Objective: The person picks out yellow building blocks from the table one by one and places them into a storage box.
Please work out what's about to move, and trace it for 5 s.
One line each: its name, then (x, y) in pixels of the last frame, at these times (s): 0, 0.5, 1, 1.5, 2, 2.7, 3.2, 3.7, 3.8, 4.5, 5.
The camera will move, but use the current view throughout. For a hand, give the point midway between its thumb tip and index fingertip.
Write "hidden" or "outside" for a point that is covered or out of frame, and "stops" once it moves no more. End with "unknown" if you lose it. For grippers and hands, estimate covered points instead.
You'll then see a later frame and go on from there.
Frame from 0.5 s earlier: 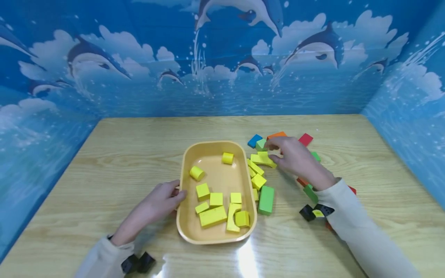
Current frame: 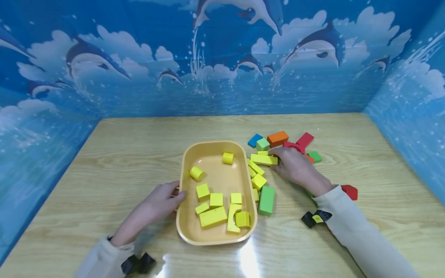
long yellow rectangular block: (264, 160) (262, 157) (261, 151) (238, 163) (224, 183) stops
flat yellow square block: (263, 153) (263, 153) (263, 153) (263, 153) (263, 153) (263, 153) (262, 156) (264, 160) (264, 160) (236, 159) (219, 176)
right hand: (269, 161) (268, 159) (268, 152) (245, 165) (230, 182) (254, 157) (259, 154) (260, 160) (261, 160) (233, 161) (217, 175)

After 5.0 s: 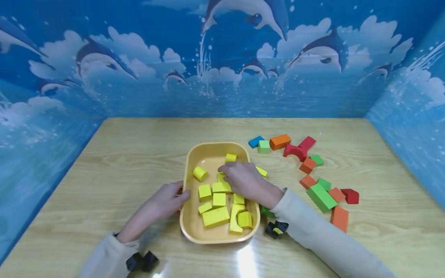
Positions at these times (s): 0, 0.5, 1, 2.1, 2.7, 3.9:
yellow cube block: hidden hidden (262, 182) (265, 177) (235, 176) (236, 177)
yellow cube block: (258, 196) (258, 196) (258, 196) hidden hidden (261, 182)
right hand: (221, 176) (229, 164) (255, 187) (263, 178) (232, 179) (253, 164)

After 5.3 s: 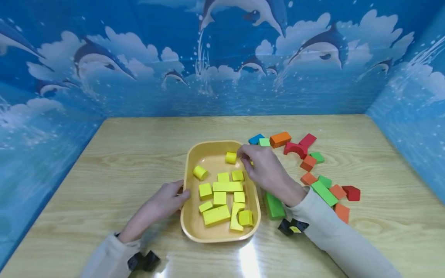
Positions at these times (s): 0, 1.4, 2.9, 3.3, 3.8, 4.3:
thin yellow bar block: (259, 164) (259, 164) (260, 163) (260, 165) (262, 159) (253, 149)
right hand: (240, 158) (225, 165) (265, 160) (263, 163) (269, 159) (261, 148)

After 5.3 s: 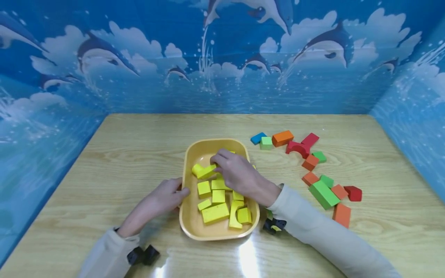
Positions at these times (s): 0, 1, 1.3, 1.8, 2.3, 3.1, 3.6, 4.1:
small yellow block: (256, 172) (256, 172) (256, 172) (261, 165) (233, 154) (211, 168) stops
left hand: (189, 187) (190, 188) (191, 188) (191, 188) (190, 188) (190, 188) (190, 188) (189, 159)
right hand: (212, 169) (258, 154) (258, 170) (261, 166) (231, 156) (216, 169) (222, 164) (270, 154)

